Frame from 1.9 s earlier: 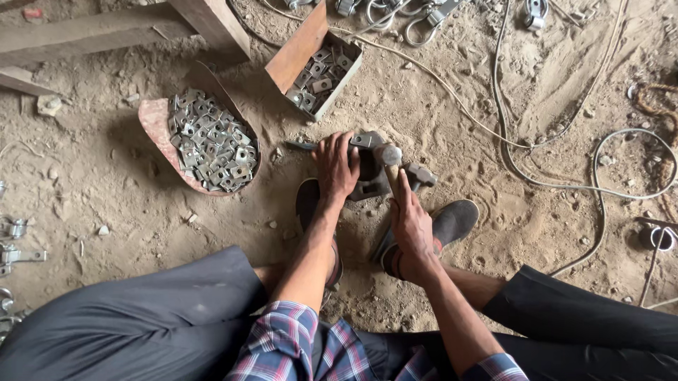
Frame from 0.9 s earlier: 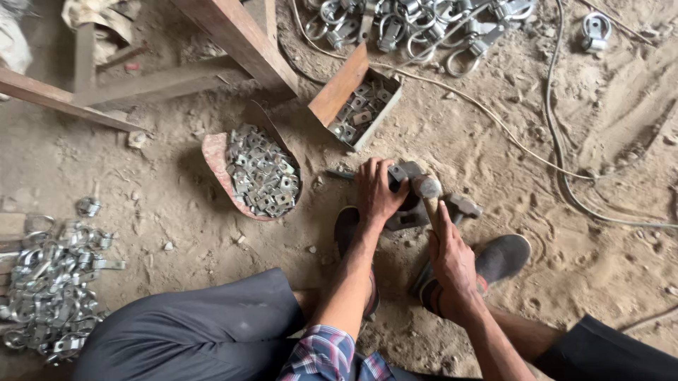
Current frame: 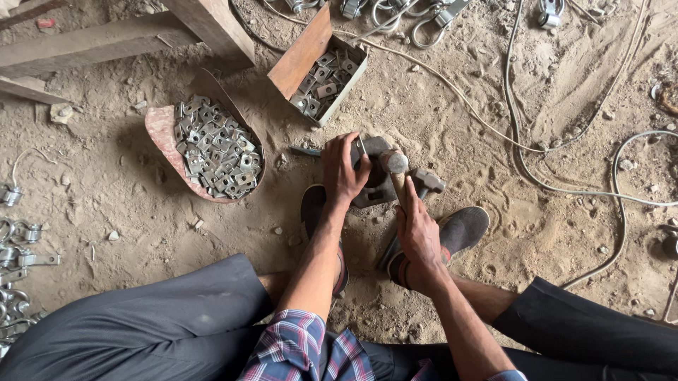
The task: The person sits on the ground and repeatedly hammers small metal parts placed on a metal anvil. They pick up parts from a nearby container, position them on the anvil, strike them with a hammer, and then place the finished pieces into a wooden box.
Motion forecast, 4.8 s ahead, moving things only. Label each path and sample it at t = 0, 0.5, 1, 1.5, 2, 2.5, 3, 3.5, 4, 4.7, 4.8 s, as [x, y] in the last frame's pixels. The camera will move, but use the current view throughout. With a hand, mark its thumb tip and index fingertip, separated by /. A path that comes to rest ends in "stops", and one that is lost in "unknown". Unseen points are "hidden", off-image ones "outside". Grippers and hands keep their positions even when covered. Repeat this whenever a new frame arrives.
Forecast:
ball-peen hammer with wooden handle: [399, 183] [399, 183] [398, 183] [397, 171] [377, 158] [391, 158] [396, 177] [401, 176] [403, 177] [397, 177] [397, 176]
small metal plate with hole: [362, 146] [352, 146] [365, 153] [365, 150] [361, 149] [358, 148] [355, 151] [350, 148] [346, 147] [358, 148] [358, 147]
left hand: [364, 153]/[355, 133] [358, 153]/[349, 133] [374, 161]/[362, 140] [336, 151]/[334, 131] [336, 152]/[328, 128] [362, 154]/[352, 131] [364, 162]/[352, 135] [353, 157]/[344, 135] [348, 157]/[340, 133] [364, 159]/[351, 133] [362, 160]/[353, 136]
right hand: [401, 210]/[415, 179] [401, 208]/[413, 178] [400, 210]/[412, 180] [398, 200]/[404, 169] [382, 190]/[381, 157] [394, 193]/[394, 158] [395, 206]/[401, 174] [401, 206]/[407, 172] [404, 202]/[410, 174] [399, 206]/[404, 174] [398, 206]/[402, 174]

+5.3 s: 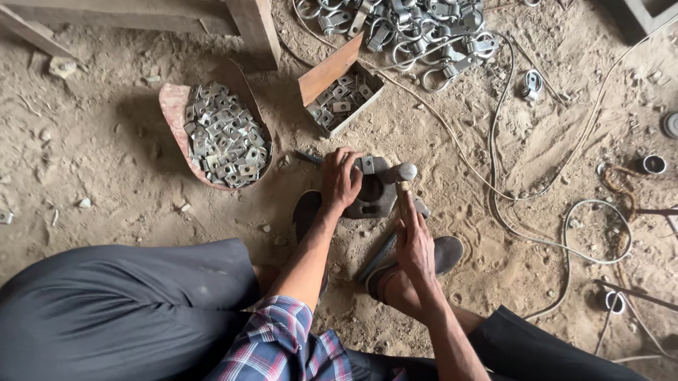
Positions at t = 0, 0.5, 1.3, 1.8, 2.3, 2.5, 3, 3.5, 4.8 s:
ball-peen hammer with wooden handle: [406, 192] [399, 167] [398, 195] [400, 196] [403, 197] [404, 197] [401, 193] [400, 195] [417, 193]
small metal plate with hole: [368, 165] [368, 165] [359, 160] [367, 166] [376, 172] [382, 170] [381, 170] [373, 162] [372, 155]
left hand: [356, 168]/[360, 153] [348, 162]/[349, 138] [362, 170]/[357, 148] [363, 169]/[352, 148] [376, 180]/[375, 156] [383, 179]/[382, 156] [381, 181]/[378, 156] [377, 173]/[369, 148] [375, 166]/[370, 146]
right hand: [399, 222]/[405, 189] [392, 196]/[401, 168] [398, 225]/[406, 192] [395, 227]/[407, 195] [398, 227]/[409, 194] [401, 226]/[412, 195] [398, 218]/[407, 192] [397, 221]/[407, 194] [415, 220]/[425, 189]

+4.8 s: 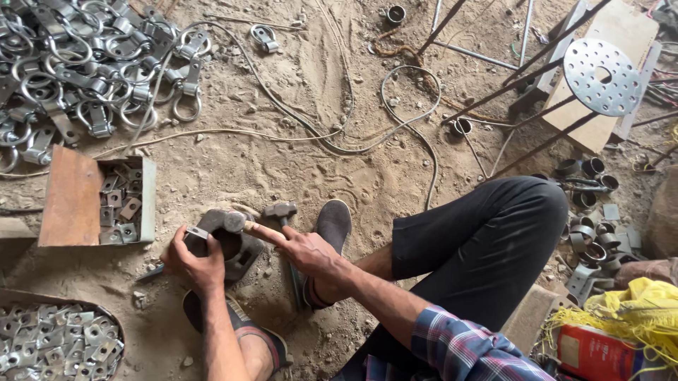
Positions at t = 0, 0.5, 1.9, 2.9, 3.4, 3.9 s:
ball-peen hammer with wooden handle: [257, 230] [243, 235] [244, 239] [253, 242] [249, 253] [243, 248]
small metal plate with hole: hidden hidden hidden hidden [22, 359] [180, 255]
left hand: [209, 237]/[186, 228] [209, 237]/[179, 226] [210, 238]/[182, 232] [76, 376]/outside [40, 336]/[4, 366] [196, 256]/[163, 241]
right hand: [280, 248]/[258, 223] [276, 259]/[246, 233] [269, 259]/[243, 235] [272, 264]/[255, 237] [269, 274]/[249, 249] [265, 269]/[246, 244]

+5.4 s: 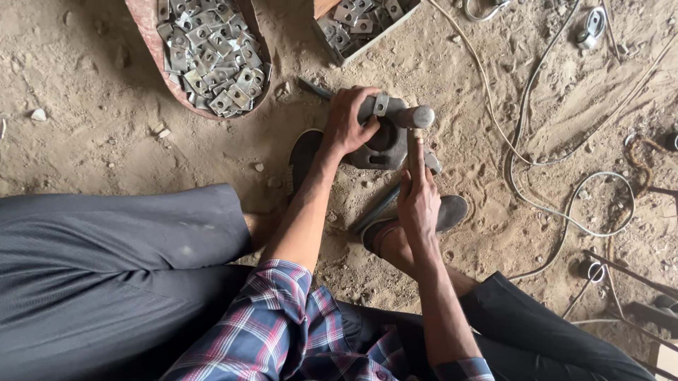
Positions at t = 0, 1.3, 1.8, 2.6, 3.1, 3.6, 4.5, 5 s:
ball-peen hammer with wooden handle: [417, 139] [396, 129] [415, 124] [423, 155] [423, 157] [425, 167] [421, 163] [435, 132]
left hand: [375, 120]/[376, 90] [362, 109]/[359, 72] [383, 118]/[387, 90] [388, 115]/[393, 90] [382, 101]/[375, 94] [384, 124]/[385, 95] [382, 113]/[381, 88] [353, 105]/[360, 71]
right hand: [408, 170]/[423, 140] [390, 161]/[405, 129] [405, 158]/[423, 125] [411, 185]/[434, 154] [411, 185]/[434, 156] [413, 197]/[433, 166] [409, 190]/[428, 162] [415, 163]/[442, 133]

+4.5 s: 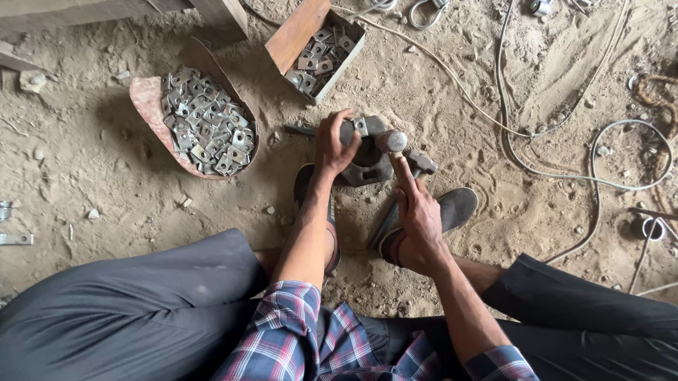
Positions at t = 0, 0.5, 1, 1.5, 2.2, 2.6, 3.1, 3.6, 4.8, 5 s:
ball-peen hammer with wooden handle: [399, 162] [393, 131] [371, 137] [391, 156] [396, 160] [396, 162] [395, 161] [392, 133] [378, 141] [382, 149]
left hand: [356, 130]/[350, 110] [330, 131]/[328, 102] [335, 130]/[332, 101] [366, 137]/[350, 106] [356, 136]/[347, 116] [356, 139]/[346, 114] [349, 132]/[344, 113] [323, 128]/[315, 101] [332, 121]/[337, 107] [333, 118]/[342, 110]
right hand: [397, 189]/[405, 159] [388, 162]/[397, 130] [375, 166]/[373, 130] [391, 185]/[395, 154] [393, 187]/[402, 157] [392, 188]/[401, 158] [392, 188]/[400, 157] [388, 170]/[397, 135] [391, 184]/[390, 162] [384, 179]/[390, 150]

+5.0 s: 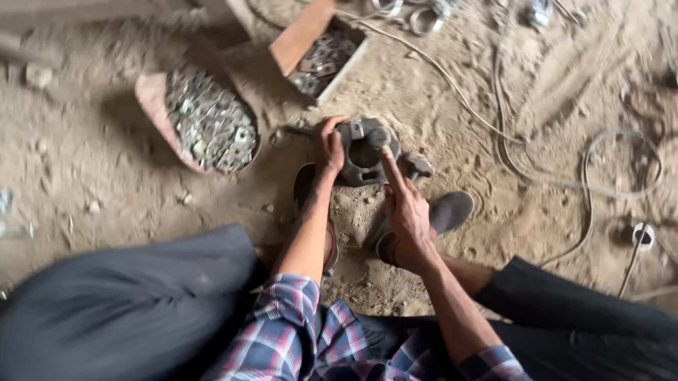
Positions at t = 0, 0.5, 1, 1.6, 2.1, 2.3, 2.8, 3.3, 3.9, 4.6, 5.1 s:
ball-peen hammer with wooden handle: [387, 157] [365, 138] [387, 145] [399, 166] stops
left hand: [336, 126]/[345, 119] [329, 131]/[332, 112] [335, 134]/[338, 117] [363, 146]/[350, 126] stops
right hand: [389, 187]/[394, 158] [369, 168]/[373, 136] [387, 179]/[389, 143] [398, 196]/[403, 162] stops

